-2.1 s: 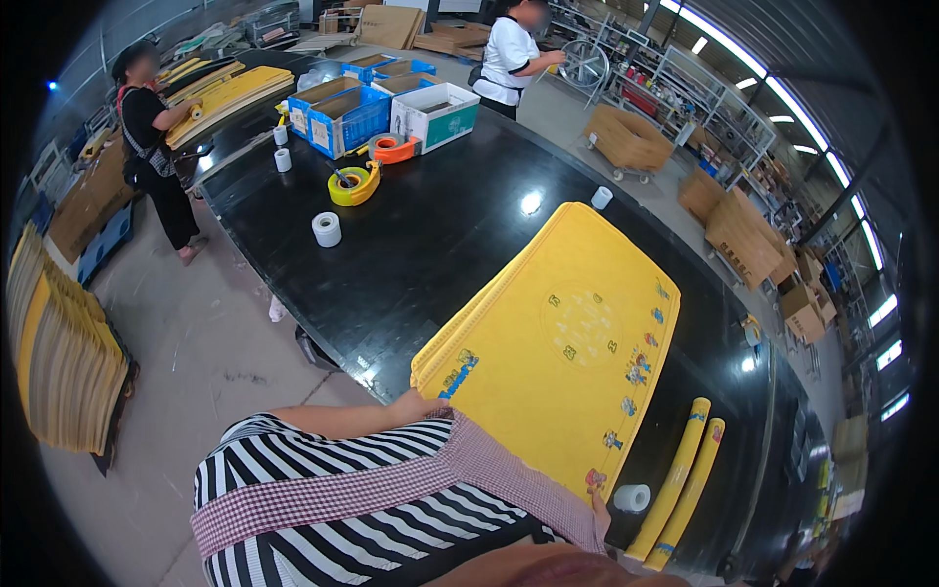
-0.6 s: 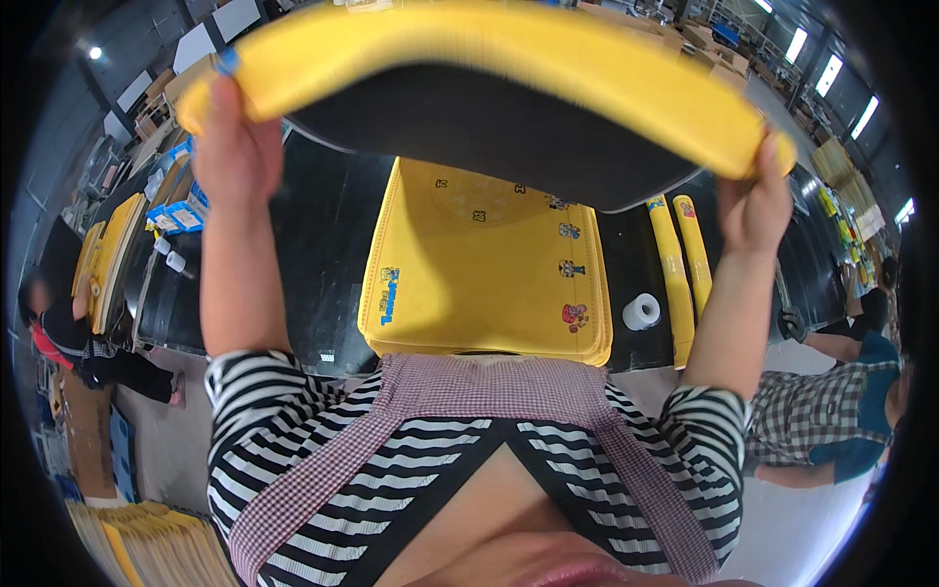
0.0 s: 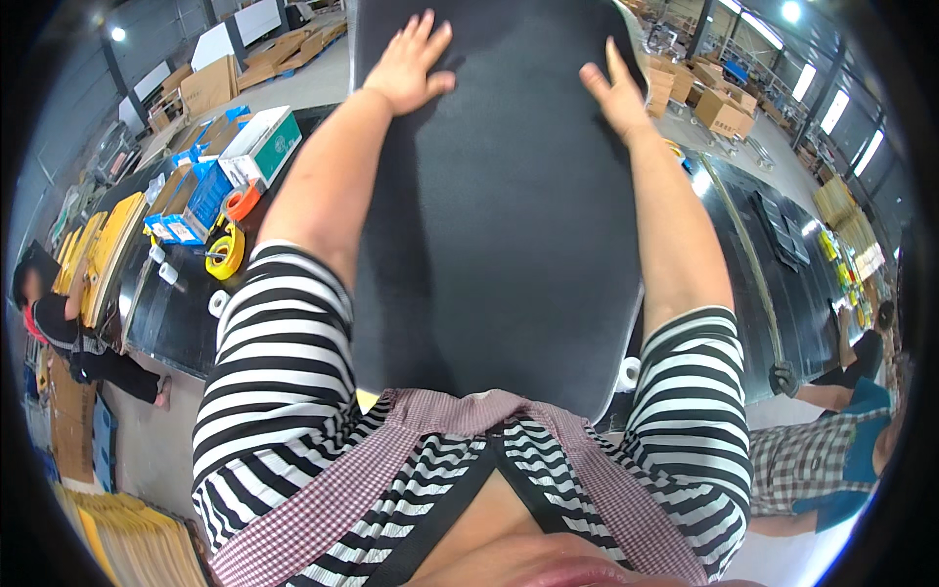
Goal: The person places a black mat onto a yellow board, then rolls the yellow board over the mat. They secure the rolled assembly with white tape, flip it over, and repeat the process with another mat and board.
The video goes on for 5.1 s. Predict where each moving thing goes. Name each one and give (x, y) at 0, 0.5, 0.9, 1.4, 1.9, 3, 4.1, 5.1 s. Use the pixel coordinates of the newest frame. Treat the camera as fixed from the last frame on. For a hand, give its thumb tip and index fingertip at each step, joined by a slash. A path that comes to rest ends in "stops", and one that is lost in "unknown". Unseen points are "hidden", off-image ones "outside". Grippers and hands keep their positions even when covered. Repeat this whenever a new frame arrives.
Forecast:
yellow cartoon mat with black backing: (496, 191) (470, 263) (467, 262) (460, 265) (482, 270) (462, 271) (465, 266) (463, 316)
left hand: (445, 71)/(446, 24) (379, 329)/(365, 304) (374, 345)/(356, 331) (393, 370)/(400, 382) (377, 367)/(386, 376) (447, 375)/(455, 351) (441, 394)/(451, 373) (440, 372)/(435, 372)
right hand: (582, 71)/(607, 56) (552, 352)/(568, 327) (572, 346)/(585, 323) (581, 369)/(572, 372) (574, 396)/(552, 379) (537, 373)/(534, 352) (515, 400)/(505, 383) (516, 383)/(522, 383)

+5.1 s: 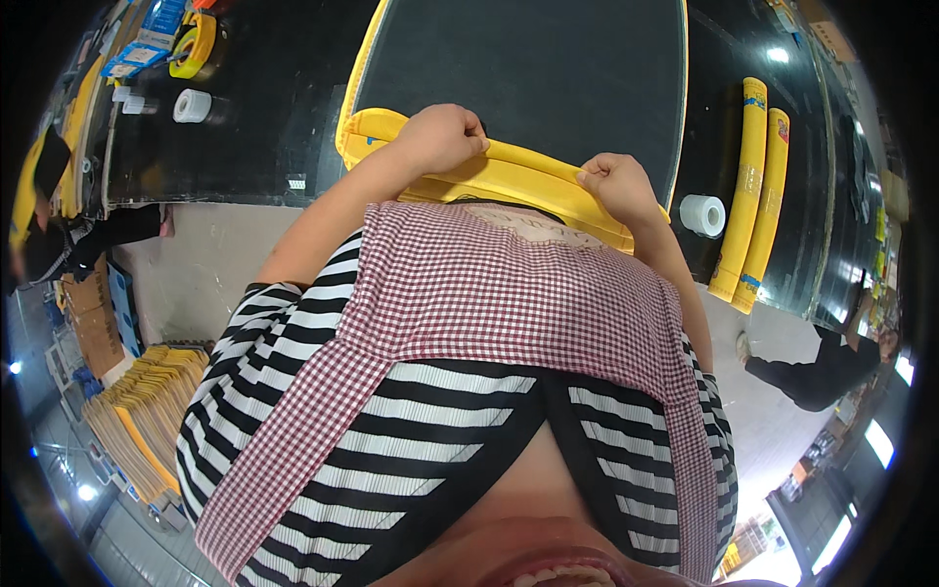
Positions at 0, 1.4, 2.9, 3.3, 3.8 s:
yellow cartoon mat with black backing: (525, 73) (521, 83) (522, 63) (540, 47) (526, 10)
left hand: (482, 142)/(474, 140) (478, 170)/(479, 155) (461, 141)/(457, 131) (466, 138)/(446, 133) (459, 138)/(455, 127)
right hand: (581, 176)/(586, 177) (572, 187)/(557, 173) (600, 178)/(575, 163) (598, 196)/(571, 170) (600, 171)/(584, 156)

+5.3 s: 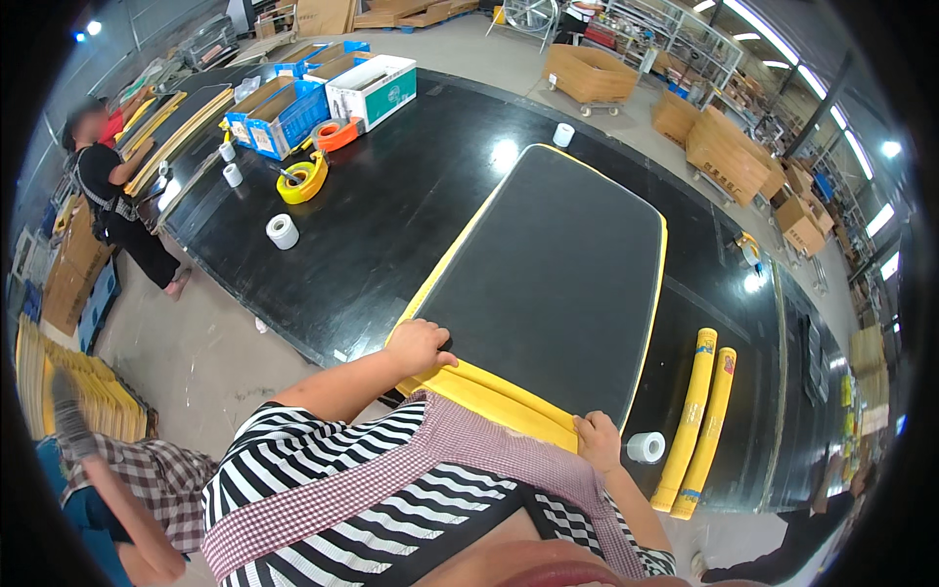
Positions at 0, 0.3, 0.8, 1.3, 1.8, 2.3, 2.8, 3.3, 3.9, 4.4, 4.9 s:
yellow cartoon mat with black backing: (546, 286) (546, 285) (546, 279) (544, 282) (553, 282) (541, 304) (558, 268) (556, 265) (560, 264) (556, 269) (566, 255)
left hand: (455, 363)/(434, 346) (455, 364)/(434, 350) (453, 361)/(435, 345) (451, 363)/(442, 352) (444, 357)/(446, 348) (442, 352)/(452, 338) (454, 335)/(458, 328) (450, 351)/(464, 326) (505, 309)/(505, 287) (509, 307)/(505, 289) (539, 271)/(532, 257)
right hand: (576, 429)/(575, 422) (585, 436)/(576, 423) (586, 426)/(584, 422) (585, 429)/(590, 428) (588, 432)/(593, 423) (587, 428)/(596, 414) (597, 409)/(598, 401) (575, 420)/(597, 397) (592, 361)/(612, 333) (598, 362)/(608, 344) (606, 321)/(617, 302)

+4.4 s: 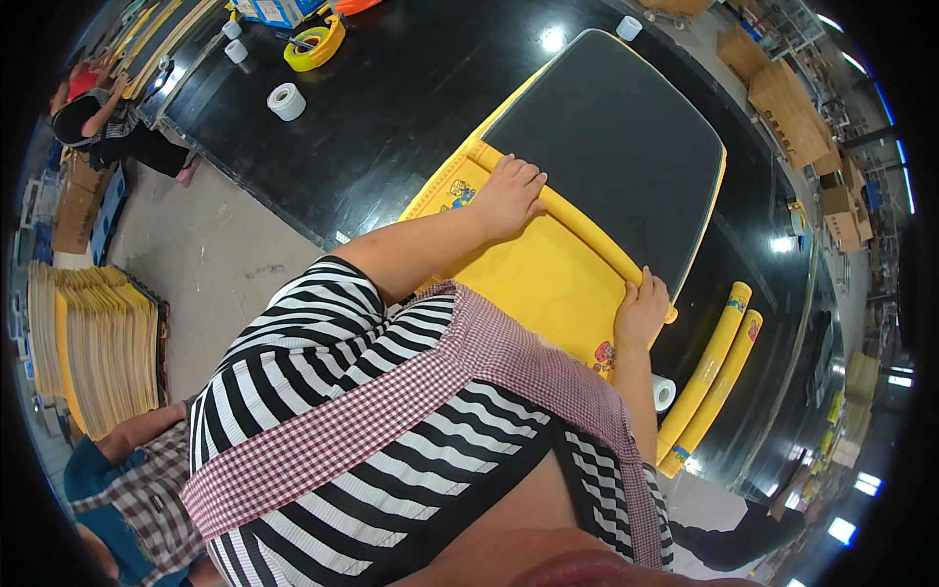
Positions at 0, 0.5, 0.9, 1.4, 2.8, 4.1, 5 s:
yellow cartoon mat with black backing: (605, 169) (618, 156) (615, 152) (588, 183) (566, 224) (552, 246) (551, 243)
left hand: (545, 201)/(543, 179) (586, 167)/(579, 149) (585, 171)/(586, 152) (538, 217)/(549, 198) (513, 240)/(528, 219) (436, 227)/(421, 192) (431, 232)/(416, 197)
right hand: (629, 283)/(645, 267) (647, 240)/(662, 223) (630, 233)/(660, 211) (616, 278)/(630, 259) (576, 294)/(602, 268) (615, 364)/(637, 367) (613, 364)/(634, 368)

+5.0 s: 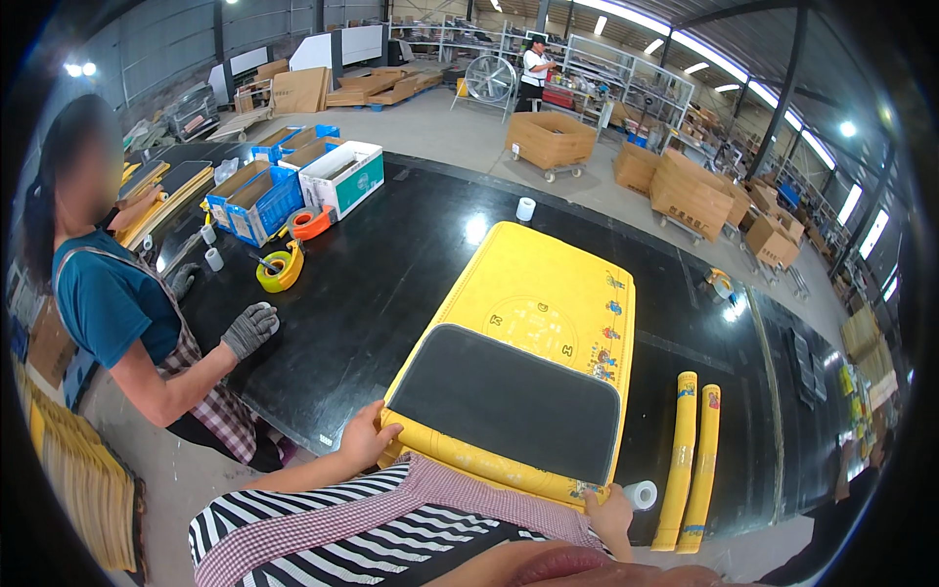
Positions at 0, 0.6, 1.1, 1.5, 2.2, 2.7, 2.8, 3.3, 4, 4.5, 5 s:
yellow cartoon mat with black backing: (499, 415) (501, 419) (507, 410) (507, 412) (513, 400) (518, 393) (518, 392) (521, 384) (510, 430) (498, 454) (504, 445)
left hand: (399, 428)/(381, 401) (408, 414)/(389, 400) (419, 381)/(396, 377) (415, 377)/(399, 375) (496, 416)/(486, 379) (508, 381)/(501, 353) (506, 383)/(502, 359) (498, 405)/(496, 371) (471, 444)/(470, 412) (477, 471)/(474, 435) (502, 468)/(515, 437)
right hand: (588, 492)/(611, 488) (593, 479)/(609, 478) (599, 445)/(609, 437) (548, 483)/(569, 456) (560, 441)/(578, 419) (550, 433)/(568, 406) (547, 430)/(567, 402) (548, 422)/(569, 395) (529, 465)/(548, 442) (528, 481)/(552, 460) (535, 459)/(556, 455)

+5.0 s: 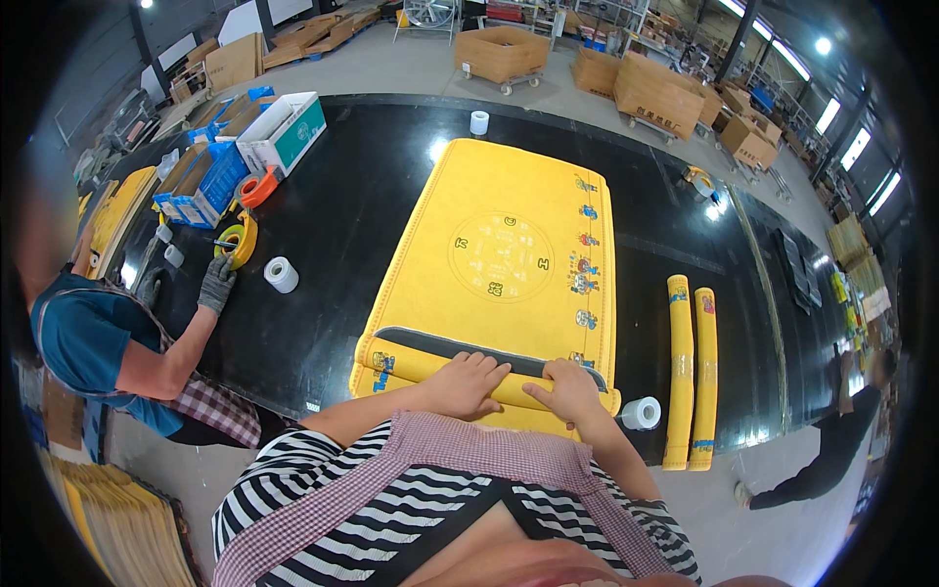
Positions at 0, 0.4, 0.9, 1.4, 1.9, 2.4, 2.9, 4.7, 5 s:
white tape roll: (641, 414) (641, 414) (639, 410) (651, 405) (534, 366) (510, 370) (511, 368) (489, 416) (488, 420)
left hand: (494, 403)/(503, 367) (498, 406)/(505, 368) (491, 400)/(501, 363) (495, 399)/(504, 361) (498, 394)/(506, 348) (496, 374)/(503, 361) (492, 369)/(496, 361) (505, 341)/(496, 341) (508, 359)/(510, 358)
right hand: (528, 388)/(550, 380) (664, 388)/(667, 379) (650, 407)/(653, 386) (655, 405)/(654, 393) (527, 357)/(528, 357) (509, 361)/(512, 360) (511, 359)/(511, 360) (484, 407)/(529, 344) (488, 416)/(518, 351)

